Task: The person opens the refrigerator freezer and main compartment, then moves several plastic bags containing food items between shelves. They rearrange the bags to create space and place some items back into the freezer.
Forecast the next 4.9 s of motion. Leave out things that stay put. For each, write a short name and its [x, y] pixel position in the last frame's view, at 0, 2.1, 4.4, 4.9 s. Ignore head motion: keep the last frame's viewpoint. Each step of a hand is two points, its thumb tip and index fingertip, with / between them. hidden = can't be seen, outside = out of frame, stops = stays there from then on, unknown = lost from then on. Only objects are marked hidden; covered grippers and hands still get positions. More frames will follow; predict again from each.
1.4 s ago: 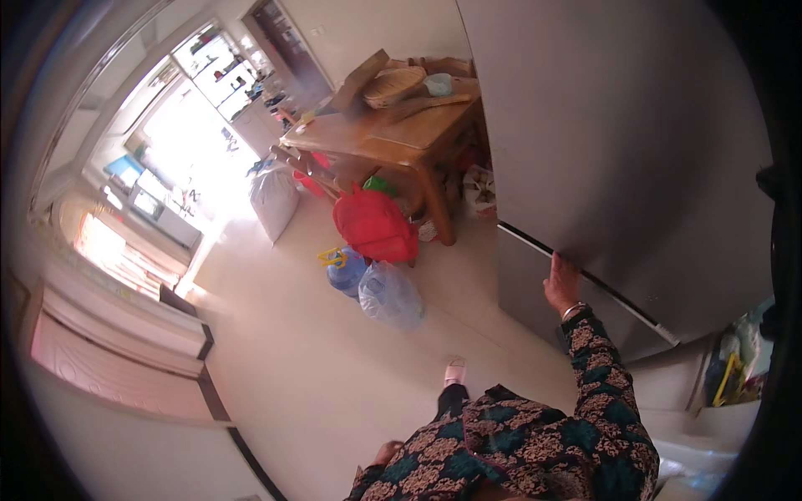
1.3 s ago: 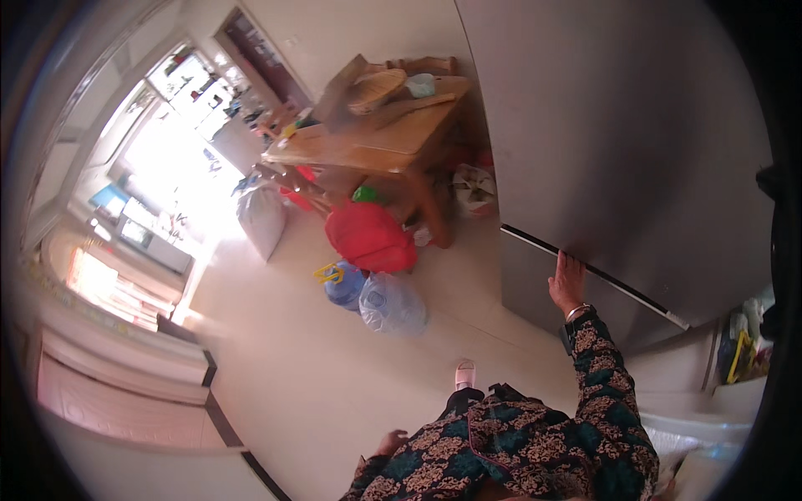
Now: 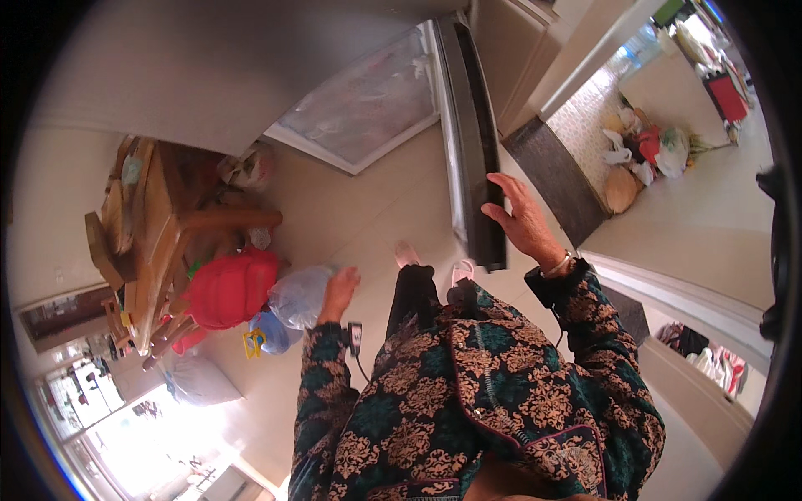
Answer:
translucent freezer drawer: [363, 106] [363, 106] [363, 106] [379, 123]
left hand: [356, 277]/[355, 267] [323, 122]/[329, 116] [341, 120]/[347, 116] [350, 150]/[362, 146]

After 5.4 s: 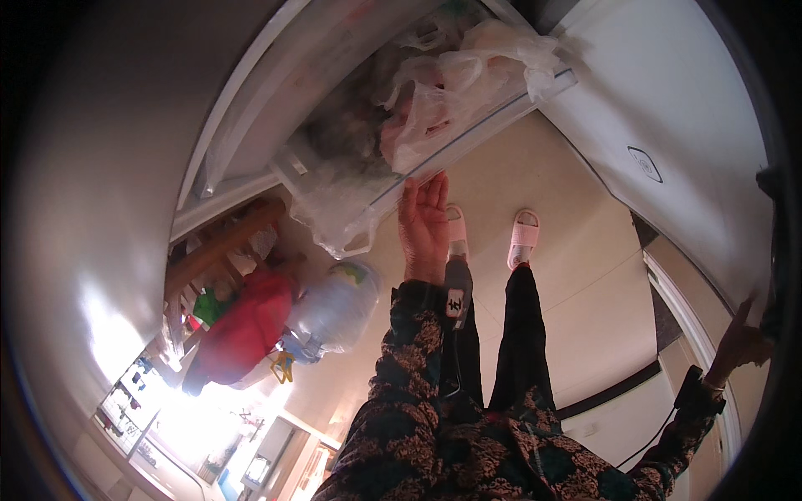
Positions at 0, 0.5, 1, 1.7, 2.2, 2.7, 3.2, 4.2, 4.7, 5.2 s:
gray freezer door with white lining: hidden [661, 143] [660, 144] [661, 145] [660, 150] [660, 151] [649, 180] stops
clear plastic bag with green print: [345, 200] [345, 200] [351, 193] [301, 190] [303, 181] [326, 195] [282, 252] [236, 364] [219, 380] [209, 379]
left hand: [403, 184]/[417, 168] [379, 231]/[356, 194] [297, 205]/[298, 199] [248, 223]/[238, 197] [227, 224]/[224, 197] [282, 229]/[279, 214] [306, 263]/[304, 246] [277, 378]/[230, 346] [266, 408]/[224, 359] [257, 417]/[211, 362]

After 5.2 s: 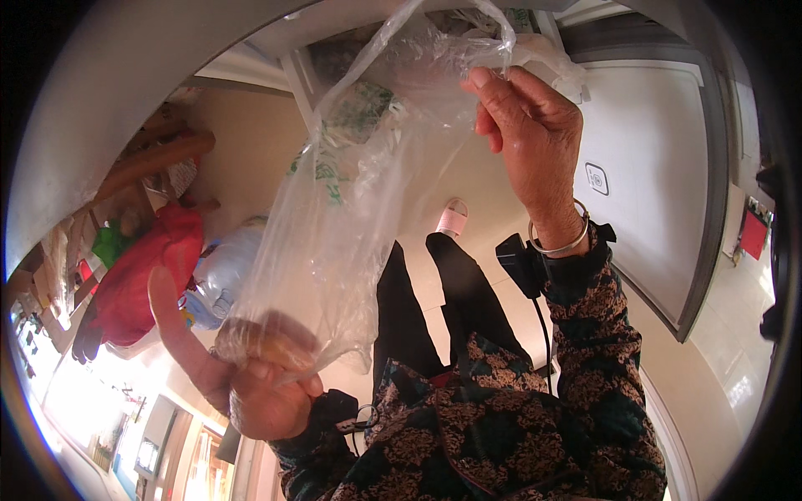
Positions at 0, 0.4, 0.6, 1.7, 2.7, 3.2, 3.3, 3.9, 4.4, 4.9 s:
clear plastic bag with green print: [351, 194] [377, 158] [366, 146] [386, 120] [418, 41] stops
clear bag of pink meat and dark food: [457, 78] [457, 78] [457, 78] [457, 78] [457, 78] [457, 78] [450, 78] [490, 73] [474, 81] [446, 82]
left hand: [253, 367]/[155, 272] [272, 287]/[205, 224] [273, 266]/[219, 207] [358, 126]/[378, 103] [434, 77]/[432, 53] [395, 71]/[393, 63] [386, 69]/[390, 63] [466, 144]/[484, 133] [481, 143]/[513, 125] [346, 57]/[388, 31]
right hand: [474, 74]/[461, 90] [454, 103]/[455, 116] [442, 123]/[452, 127] [449, 239]/[450, 229] [438, 249]/[439, 243] [430, 251]/[431, 244] [429, 250]/[431, 244] [463, 213]/[461, 206] [569, 123]/[555, 111] [591, 127]/[572, 87]

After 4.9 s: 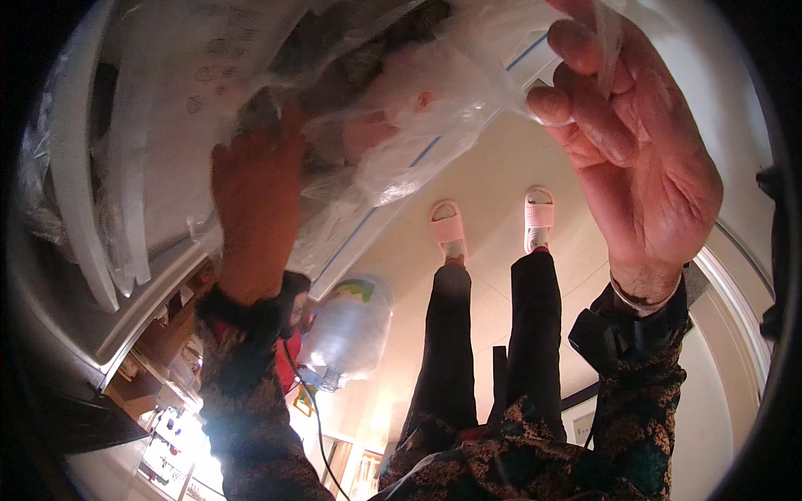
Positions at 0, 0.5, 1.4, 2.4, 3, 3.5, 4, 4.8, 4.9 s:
translucent freezer drawer: [388, 125] [388, 125] [388, 125] [388, 125] [388, 125] [388, 125] [388, 125] [373, 111] [357, 79]
clear bag of pink meat and dark food: [395, 113] [387, 117] [420, 83] [420, 83] [420, 83] [420, 83] [420, 83] [420, 83] hidden
white plastic bag of orange food: outside outside outside [425, 52] [359, 121] [346, 61] [533, 5] stops
left hand: [273, 161]/[288, 102] [249, 204]/[225, 132] [412, 79]/[448, 22] [363, 132]/[374, 99] [333, 217]/[336, 185] [382, 122]/[362, 85] [481, 134]/[491, 50] [347, 172]/[384, 141] [320, 150]/[343, 116]
right hand: [650, 102]/[558, 11] [643, 142]/[578, 5] [423, 329]/[394, 300] [515, 326]/[510, 313] [515, 323]/[515, 313] [513, 321]/[513, 313] [518, 317]/[518, 312] [519, 307]/[521, 303] [519, 306]/[520, 302]

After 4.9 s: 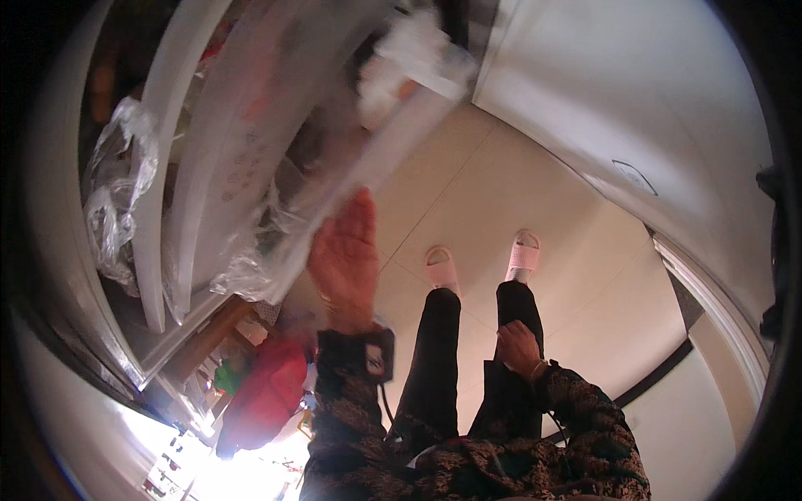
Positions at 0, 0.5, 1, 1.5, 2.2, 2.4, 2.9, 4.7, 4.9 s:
translucent freezer drawer: [351, 157] [318, 144] stops
translucent freezer drawer: hidden [375, 132] [375, 132] [385, 153] [404, 165] stops
white plastic bag of frozen meat: hidden hidden hidden [423, 130] [423, 130] [423, 130] [423, 130] [393, 132] [388, 142]
left hand: [321, 223]/[339, 194] [348, 183]/[358, 173] [340, 167]/[342, 158] [366, 186]/[371, 179] [404, 224]/[392, 219] [375, 213]/[338, 194] [358, 244]/[357, 246] [350, 173]/[345, 169] [330, 186]/[330, 184]
right hand: [501, 340]/[502, 337] [496, 349]/[496, 345] [506, 363]/[506, 361] [513, 364]/[512, 361] [515, 364]/[514, 361] [513, 365]/[512, 361] [508, 366]/[507, 362] stops

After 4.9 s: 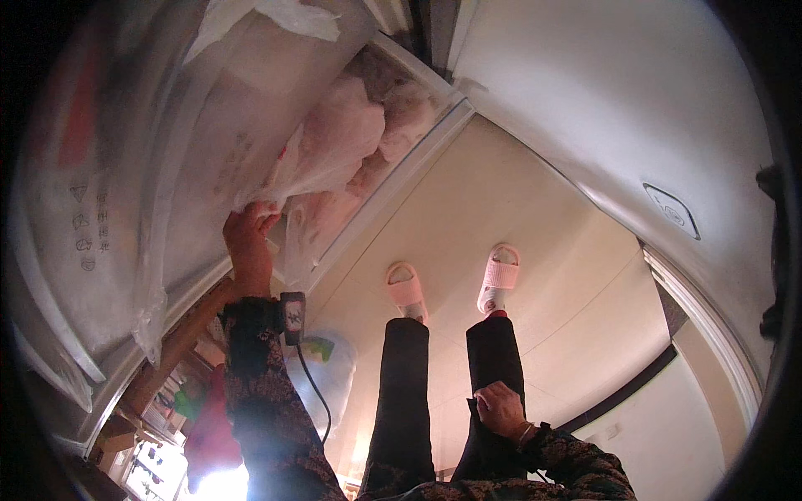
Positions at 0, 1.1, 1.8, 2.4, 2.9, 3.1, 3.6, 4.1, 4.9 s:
translucent freezer drawer: [357, 169] [357, 169] [357, 169] [342, 175] [307, 164] [270, 162] [270, 162] [270, 162] hidden
translucent freezer drawer: [88, 194] [88, 194] [88, 194] [88, 194] [88, 194] [88, 194] [88, 194] [135, 153] [275, 258]
white plastic bag of frozen meat: [332, 144] [330, 150] [333, 137] [314, 132] [314, 132] hidden hidden hidden hidden
left hand: [260, 203]/[263, 199] [270, 247]/[264, 233] [389, 124]/[374, 95] [367, 222]/[374, 202] [330, 185]/[337, 169] [296, 171]/[300, 155] [118, 391]/[102, 313] [59, 321]/[57, 279] [234, 424]/[236, 413]
right hand: [480, 400]/[479, 396] [477, 400]/[477, 397] [481, 401]/[480, 398] [481, 395]/[480, 390] [477, 377]/[477, 372] [478, 375]/[477, 370] [472, 392]/[472, 388] [483, 382]/[485, 382] [216, 400]/[158, 375]

